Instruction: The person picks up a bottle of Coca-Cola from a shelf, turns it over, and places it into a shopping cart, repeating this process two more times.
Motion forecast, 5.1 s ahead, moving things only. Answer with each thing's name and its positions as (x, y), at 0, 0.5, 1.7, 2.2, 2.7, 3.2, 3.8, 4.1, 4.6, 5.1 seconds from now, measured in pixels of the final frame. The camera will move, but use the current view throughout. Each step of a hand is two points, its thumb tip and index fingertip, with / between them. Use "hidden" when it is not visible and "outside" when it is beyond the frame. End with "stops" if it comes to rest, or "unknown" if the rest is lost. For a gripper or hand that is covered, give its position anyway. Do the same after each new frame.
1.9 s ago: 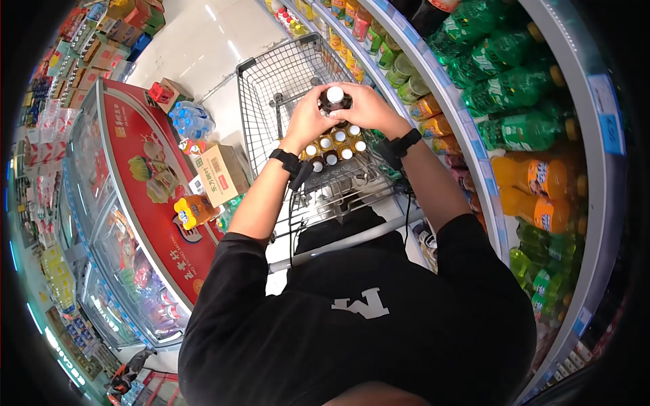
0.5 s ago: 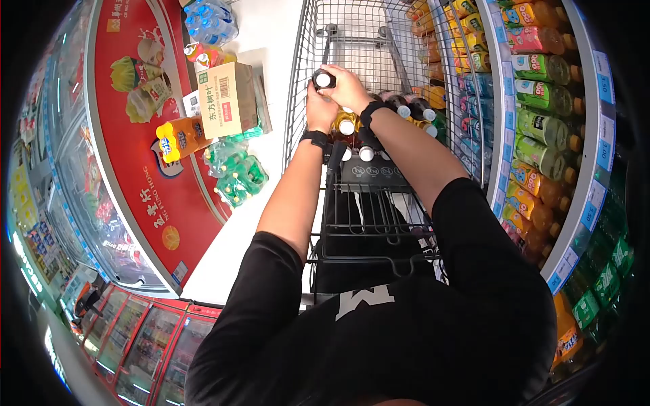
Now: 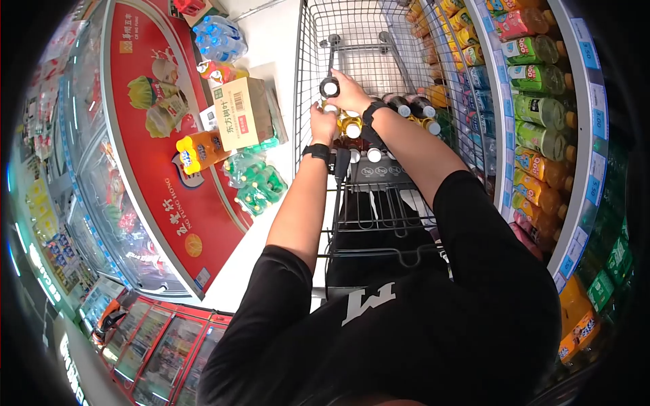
metal shopping cart: (378, 130) (378, 130) (426, 255) (430, 267) (372, 218) (388, 280) hidden hidden hidden hidden
Coca-Cola bottle with red label: (330, 89) (271, 26) stops
left hand: (331, 112)/(314, 102) (349, 128)/(349, 120) (280, 249)/(277, 234) (255, 222)/(253, 203) (227, 160)/(228, 142) (195, 142)/(194, 130) (258, 137)/(250, 126) (527, 215)/(529, 211) unknown
right hand: (327, 101)/(332, 67) (364, 113)/(366, 97) (490, 268)/(502, 256) (491, 235)/(493, 224) (494, 171)/(491, 169) (469, 128)/(469, 125) (488, 240)/(491, 227) (496, 269)/(500, 258) outside unknown

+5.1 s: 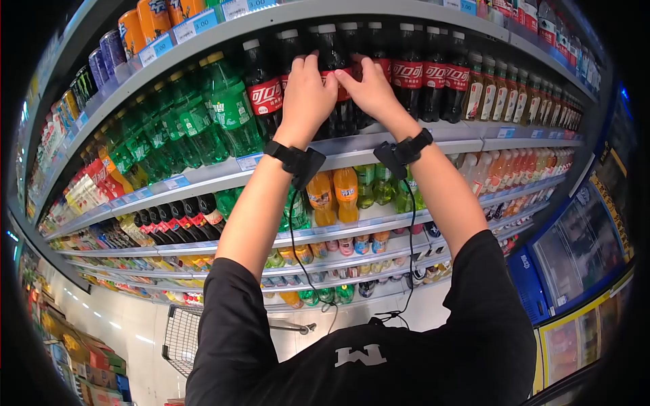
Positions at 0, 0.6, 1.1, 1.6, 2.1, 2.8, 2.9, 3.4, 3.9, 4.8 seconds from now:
Coca-Cola bottle with red label: (334, 81) (337, 89) (340, 75) (303, 176) (290, 224) (306, 219) (303, 218) (304, 214) (303, 206) (312, 214)
left hand: (331, 73)/(316, 52) (338, 101)/(313, 75) (337, 100)/(312, 61) (302, 210)/(277, 179) (288, 252)/(267, 229) (313, 249)/(286, 226) (304, 249)/(285, 229) (309, 244)/(284, 225) (312, 240)/(289, 223) (306, 250)/(290, 225)
right hand: (338, 73)/(355, 58) (343, 103)/(351, 76) (341, 100)/(357, 57) (317, 188)/(315, 164) (299, 241)/(293, 221) (329, 234)/(316, 215) (330, 232)/(318, 213) (322, 236)/(311, 214) (318, 233)/(310, 206) (332, 247)/(324, 208)

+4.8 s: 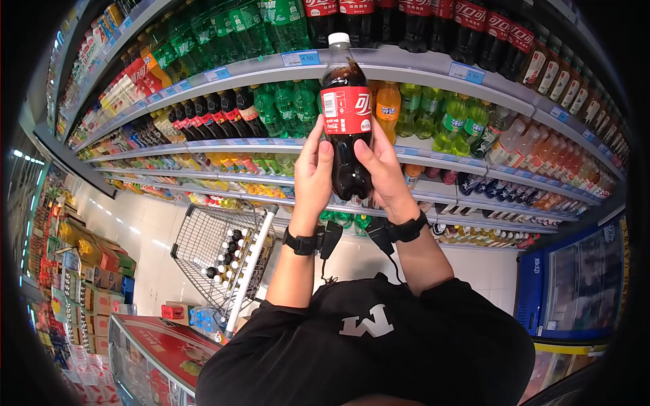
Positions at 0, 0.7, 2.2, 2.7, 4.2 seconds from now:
Coca-Cola bottle with red label: (346, 115) (337, 143) (117, 271) (113, 232) (215, 263)
left hand: (331, 142)/(322, 119) (333, 165)/(327, 150) (138, 271)/(116, 259) (125, 238)/(111, 229) (215, 266)/(209, 263)
right hand: (358, 141)/(360, 107) (344, 169)/(344, 125) (116, 272)/(105, 252) (117, 239)/(107, 220) (219, 267)/(212, 260)

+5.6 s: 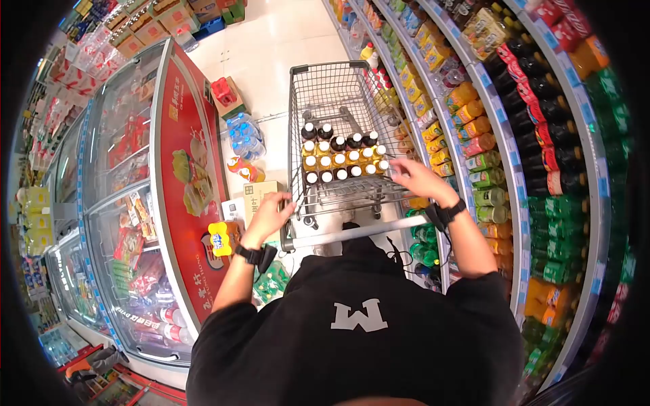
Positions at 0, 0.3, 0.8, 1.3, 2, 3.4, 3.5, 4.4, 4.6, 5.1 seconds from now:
metal shopping cart: (340, 145) (341, 151) (381, 179) (538, 343) stops
left hand: (293, 205)/(289, 196) (288, 230)/(290, 215) (279, 218)/(281, 202) (331, 225)/(328, 210) (519, 286)/(524, 280) unknown
right hand: (394, 177)/(393, 163) (424, 213)/(427, 207) (423, 210)/(422, 207) (441, 248)/(445, 236) (530, 327)/(537, 319) unknown

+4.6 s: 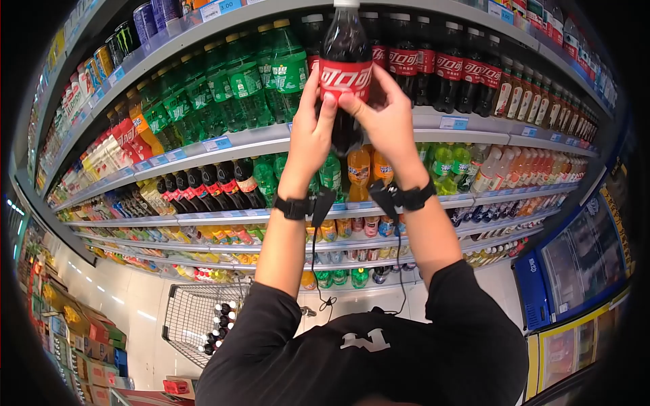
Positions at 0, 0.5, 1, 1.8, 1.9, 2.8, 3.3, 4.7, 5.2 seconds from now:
Coca-Cola bottle with red label: (345, 81) (309, 164) (310, 171) (312, 171) (309, 172) (300, 175) (288, 177) (189, 255) (144, 314)
left hand: (337, 98)/(319, 67) (297, 180)/(289, 159) (302, 195)/(290, 176) (309, 198)/(300, 179) (312, 201)/(300, 179) (287, 201)/(288, 182) (273, 203)/(277, 187) (195, 274)/(179, 265) (153, 323)/(144, 315)
right hand: (341, 97)/(361, 63) (308, 176)/(323, 147) (320, 184)/(311, 169) (319, 189)/(314, 170) (315, 191)/(313, 170) (312, 192)/(316, 162) (308, 194)/(308, 166) (194, 274)/(188, 244) (146, 311)/(141, 298)

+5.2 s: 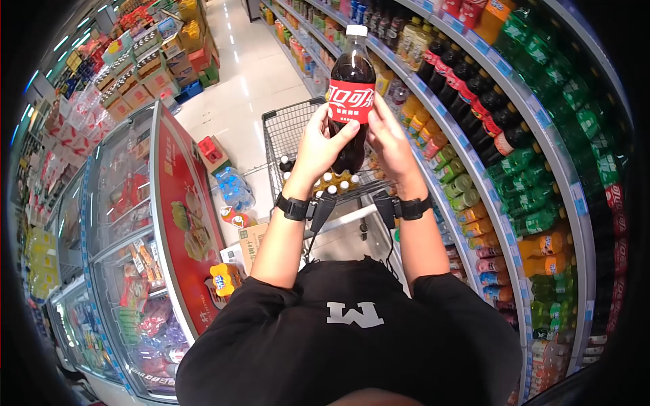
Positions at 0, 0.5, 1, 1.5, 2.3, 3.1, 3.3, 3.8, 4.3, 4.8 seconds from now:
metal shopping cart: (310, 162) (310, 162) (310, 162) (310, 162) (310, 162) (310, 162) (310, 162) (315, 157) (319, 155) (323, 143)
Coca-Cola bottle with red label: (350, 103) (306, 100) (314, 70) (319, 88) (310, 143) (314, 136) stops
left hand: (358, 123)/(349, 103) (323, 120)/(311, 98) (324, 98)/(303, 79) (324, 116)/(316, 99) (311, 162)/(306, 155) (303, 149)/(299, 148) (291, 150)/(288, 148) (279, 223)/(266, 222) (284, 227)/(280, 221) (278, 211)/(274, 205)
right hand: (373, 109)/(367, 90) (303, 77)/(299, 67) (314, 75)/(316, 65) (317, 100)/(315, 95) (311, 154)/(308, 149) (324, 150)/(321, 139) (336, 148)/(333, 144) (392, 165)/(392, 153) (406, 168)/(407, 161) (396, 150)/(399, 147)

